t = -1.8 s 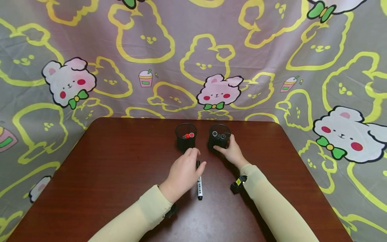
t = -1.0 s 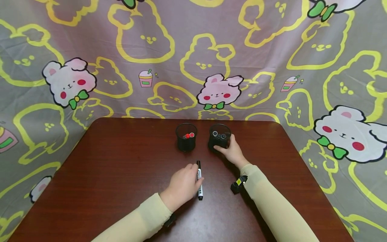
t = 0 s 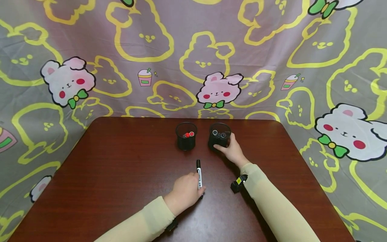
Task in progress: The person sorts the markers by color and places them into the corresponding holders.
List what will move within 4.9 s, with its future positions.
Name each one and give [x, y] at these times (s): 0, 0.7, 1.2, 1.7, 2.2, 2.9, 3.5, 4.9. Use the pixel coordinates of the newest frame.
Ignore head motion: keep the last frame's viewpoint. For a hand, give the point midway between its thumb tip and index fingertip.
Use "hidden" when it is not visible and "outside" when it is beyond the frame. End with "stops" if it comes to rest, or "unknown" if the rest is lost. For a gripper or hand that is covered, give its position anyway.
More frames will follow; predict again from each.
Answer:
white marker with black cap: [200, 179] [199, 179] [199, 179] [200, 178] [201, 178] [199, 175] [197, 168] [198, 152]
left hand: [201, 186] [200, 191] [201, 192] [199, 194] [200, 194] [195, 186] [191, 172] [190, 156]

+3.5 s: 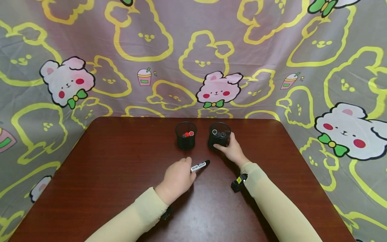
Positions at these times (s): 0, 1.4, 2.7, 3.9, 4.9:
white marker with black cap: [197, 167] [198, 152] [202, 136] [206, 131] [206, 126]
left hand: [191, 171] [190, 156] [195, 139] [198, 134] [199, 128]

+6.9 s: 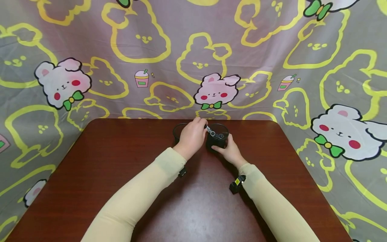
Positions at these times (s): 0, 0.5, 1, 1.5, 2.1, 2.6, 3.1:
left hand: [207, 127] [209, 128] [210, 129] [210, 130] [212, 132] stops

